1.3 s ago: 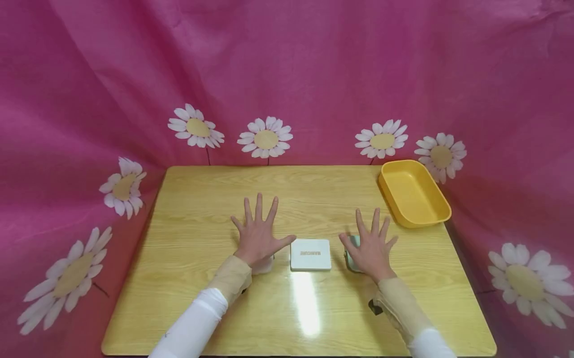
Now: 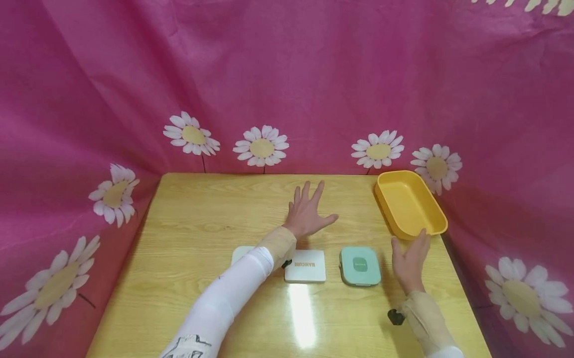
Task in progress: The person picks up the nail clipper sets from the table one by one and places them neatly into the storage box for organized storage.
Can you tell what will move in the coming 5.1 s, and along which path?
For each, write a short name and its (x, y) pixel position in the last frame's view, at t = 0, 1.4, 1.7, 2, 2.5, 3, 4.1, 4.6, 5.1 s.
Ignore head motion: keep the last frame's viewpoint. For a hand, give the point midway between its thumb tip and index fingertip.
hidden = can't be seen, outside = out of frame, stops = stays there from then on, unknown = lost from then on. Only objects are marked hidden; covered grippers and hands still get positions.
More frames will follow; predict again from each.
yellow plastic storage box: (411, 205) (411, 205) (411, 205) (411, 205) (411, 205) (411, 205) (404, 211) (399, 213) (393, 212)
right hand: (409, 231) (432, 231) (436, 232) (436, 230) (430, 228) (432, 232) (435, 230) (434, 227) (429, 224)

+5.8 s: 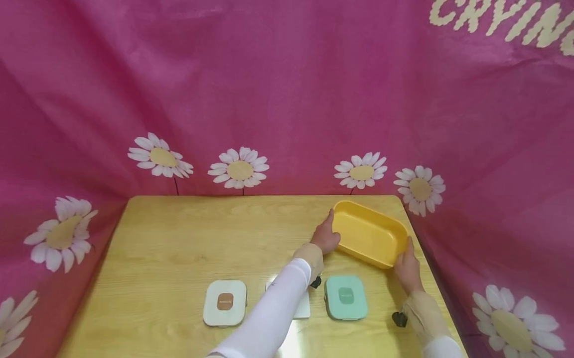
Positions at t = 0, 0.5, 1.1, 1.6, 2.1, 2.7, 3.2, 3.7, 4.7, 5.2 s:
yellow plastic storage box: (370, 234) (352, 230) (341, 228) (329, 226) (315, 223) (299, 220) (289, 220) (278, 219) (265, 220) (264, 220)
left hand: (334, 219) (319, 219) (309, 217) (298, 217) (284, 217) (270, 215) (258, 216) (248, 217) (235, 220) (234, 220)
right hand: (405, 241) (389, 234) (377, 230) (366, 226) (352, 221) (337, 217) (326, 215) (316, 214) (304, 213) (303, 214)

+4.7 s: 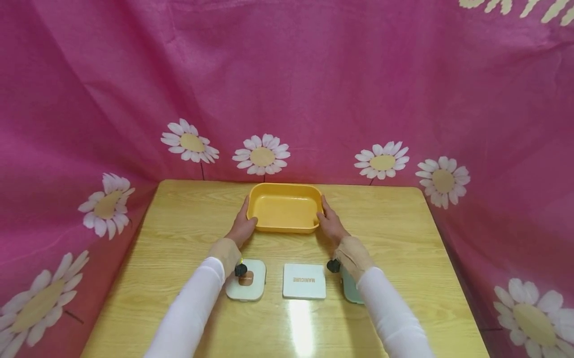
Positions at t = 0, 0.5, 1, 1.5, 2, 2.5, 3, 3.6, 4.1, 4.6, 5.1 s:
right hand: (323, 202) (322, 203) (323, 202) (322, 202) (320, 202) (320, 201) (315, 205) (293, 220) (272, 244) (262, 258) (257, 269)

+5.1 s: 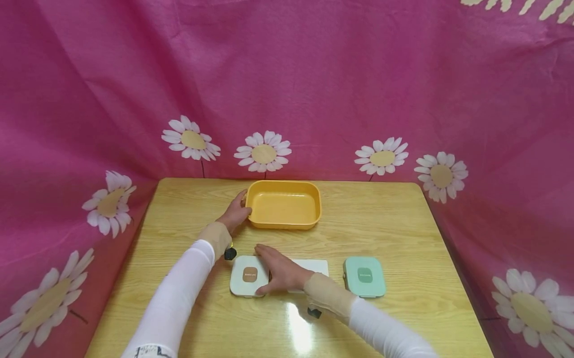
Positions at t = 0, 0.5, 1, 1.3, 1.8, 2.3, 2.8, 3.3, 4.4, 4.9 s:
white square nail clipper case with brown label: (249, 275) (249, 275) (250, 275) (251, 276) (253, 274) (262, 260) (274, 243) (278, 230) (280, 203) (275, 208)
right hand: (261, 266) (256, 273) (257, 273) (257, 274) (259, 271) (268, 258) (280, 241) (283, 229) (286, 210) (284, 215)

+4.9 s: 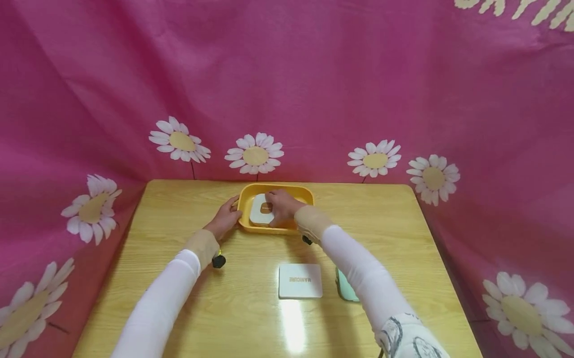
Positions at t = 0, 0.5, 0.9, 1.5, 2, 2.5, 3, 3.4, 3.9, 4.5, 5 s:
right hand: (275, 216) (266, 217) (262, 208) (260, 207) (263, 204) (270, 203) (286, 223) (297, 250) (306, 276) (303, 280) (300, 279)

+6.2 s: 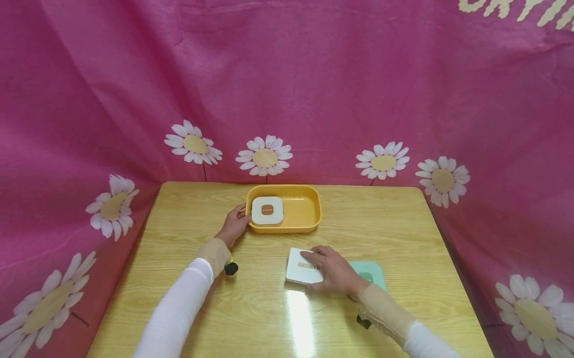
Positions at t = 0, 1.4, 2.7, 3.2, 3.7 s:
white rectangular manicure case: (308, 267) (312, 234) (312, 217) (311, 209) (306, 204)
right hand: (307, 267) (310, 235) (311, 217) (310, 211) (304, 205)

